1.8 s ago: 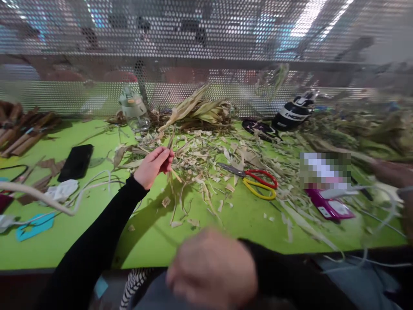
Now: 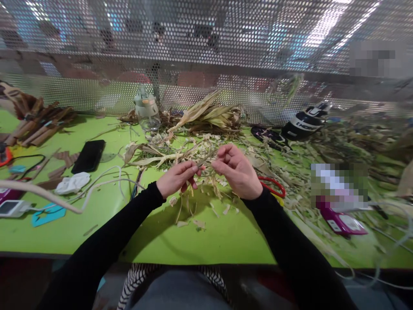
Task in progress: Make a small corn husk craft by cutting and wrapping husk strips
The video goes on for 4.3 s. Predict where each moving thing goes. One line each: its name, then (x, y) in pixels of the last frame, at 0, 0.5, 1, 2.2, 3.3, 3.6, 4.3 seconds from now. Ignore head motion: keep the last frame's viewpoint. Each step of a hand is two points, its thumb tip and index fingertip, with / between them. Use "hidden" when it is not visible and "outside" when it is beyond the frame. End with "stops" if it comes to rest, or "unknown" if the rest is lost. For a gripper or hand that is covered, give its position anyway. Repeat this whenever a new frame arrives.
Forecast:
small folded corn husk bundle: (196, 170) (201, 168) (192, 163) (195, 168) (206, 180) (207, 181) (209, 182)
thin corn husk strip: (210, 167) (211, 173) (216, 173) (209, 177) (218, 205) stops
left hand: (202, 167)/(199, 175) (204, 168)/(200, 176) (194, 160)/(194, 166) (198, 163)/(197, 168) (208, 176)/(206, 189) (204, 174)/(208, 186) (212, 180)/(207, 190)
right hand: (213, 162)/(218, 155) (213, 168)/(218, 157) (219, 164)/(221, 160) (214, 172)/(209, 172) (211, 176)/(213, 178) stops

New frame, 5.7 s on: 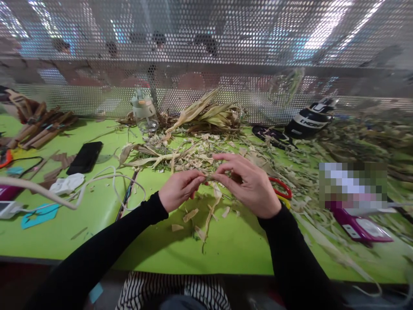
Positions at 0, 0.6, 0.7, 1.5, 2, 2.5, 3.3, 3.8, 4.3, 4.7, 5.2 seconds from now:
small folded corn husk bundle: (206, 178) (207, 183) (209, 183) (191, 172) (198, 171) (192, 175) (200, 169) (204, 172) (203, 171) (205, 171) (202, 176)
thin corn husk strip: (212, 203) (213, 204) (213, 205) (184, 191) (185, 189) (184, 193) hidden hidden hidden hidden hidden
left hand: (206, 177)/(207, 186) (209, 184)/(206, 190) (211, 189)/(208, 194) (190, 159)/(190, 166) (194, 167)/(195, 170) (193, 166)/(191, 168) (197, 166)/(198, 173) (202, 180)/(203, 173) (198, 178)/(197, 177) (201, 179)/(204, 172) (199, 169)/(195, 174)
right hand: (215, 175)/(215, 177) (211, 179)/(213, 182) (212, 178)/(215, 181) (201, 177)/(199, 175) (205, 182)/(200, 183) (198, 182)/(194, 183) (204, 176)/(200, 169) (206, 171)/(206, 175) (203, 175)/(203, 170) (207, 171)/(208, 174) (205, 180)/(204, 176)

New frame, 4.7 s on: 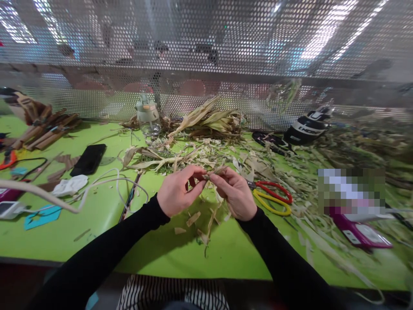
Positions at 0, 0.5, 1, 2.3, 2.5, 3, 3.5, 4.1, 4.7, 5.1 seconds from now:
small folded corn husk bundle: (208, 175) (205, 180) (206, 180) (210, 204) (214, 207) (209, 188) (205, 189) (206, 190) (204, 188) (202, 188)
thin corn husk strip: hidden hidden hidden (221, 201) (213, 188) (214, 190) (214, 185) hidden hidden hidden
left hand: (205, 182)/(207, 176) (203, 173)/(199, 177) (203, 174)/(200, 175) (218, 201)/(210, 198) (219, 203)/(210, 204) (209, 182)/(204, 184) (205, 182)/(202, 183) (212, 189)/(203, 183) (209, 184)/(201, 185) (205, 176)/(199, 179)
right hand: (211, 175)/(211, 178) (208, 183)/(208, 179) (211, 183)/(211, 178) (219, 186)/(219, 190) (216, 180)/(215, 180) (217, 184)/(216, 188) (220, 178)/(218, 183) (210, 181)/(208, 184) (207, 182)/(209, 179) (206, 183)/(210, 181)

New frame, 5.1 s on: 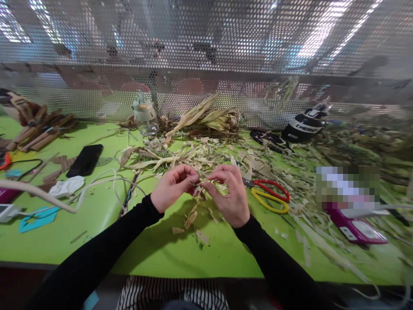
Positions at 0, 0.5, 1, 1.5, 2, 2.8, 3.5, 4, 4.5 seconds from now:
left hand: (202, 175)/(196, 178) (198, 178)/(194, 179) (200, 190)/(200, 187) (195, 190)/(197, 184) (203, 184)/(197, 184) (202, 180)/(196, 182) (202, 187)/(201, 186) (197, 183)/(197, 182) (204, 187)/(202, 184)

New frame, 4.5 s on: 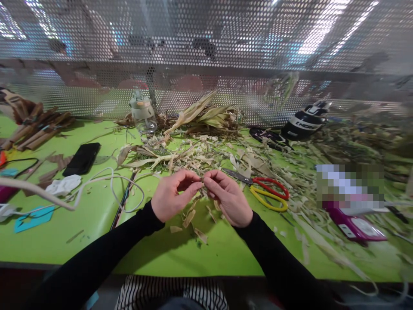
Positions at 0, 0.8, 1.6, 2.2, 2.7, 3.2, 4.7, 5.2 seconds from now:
small folded corn husk bundle: (202, 185) (187, 196) (190, 197) (192, 216) (191, 204) (191, 199) (203, 190) (201, 183)
red and yellow handled scissors: hidden hidden (123, 163) (124, 163) (137, 148) (212, 186) (257, 211) (282, 216)
left hand: (202, 185)/(201, 182) (177, 183)/(176, 191) (189, 187)/(184, 200) (198, 201)/(192, 216) (197, 195)/(190, 206) (190, 186)/(192, 194) (201, 186)/(199, 188) (201, 173)/(200, 177)
right hand: (204, 177)/(204, 180) (200, 196)/(203, 203) (194, 194)/(200, 203) (126, 165)/(136, 171) (150, 152)/(156, 157) (214, 177)/(217, 184) (265, 200)/(234, 214) (295, 212)/(236, 212)

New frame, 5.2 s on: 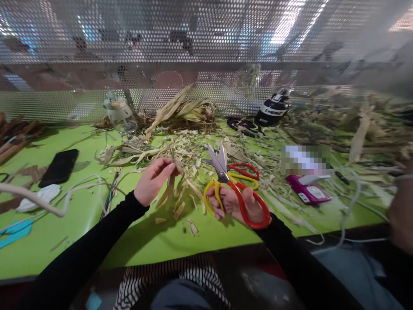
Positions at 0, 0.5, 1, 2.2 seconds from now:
small folded corn husk bundle: (177, 173) (183, 175) (187, 178) (186, 182)
red and yellow handled scissors: (230, 188) (219, 208) (220, 210) (214, 209)
left hand: (176, 164)/(176, 168) (181, 169)/(178, 165) (186, 175)/(181, 172) (184, 184)/(189, 164)
right hand: (250, 185)/(211, 194) (232, 210)/(210, 221) (230, 207)/(210, 219) (232, 213)/(206, 220)

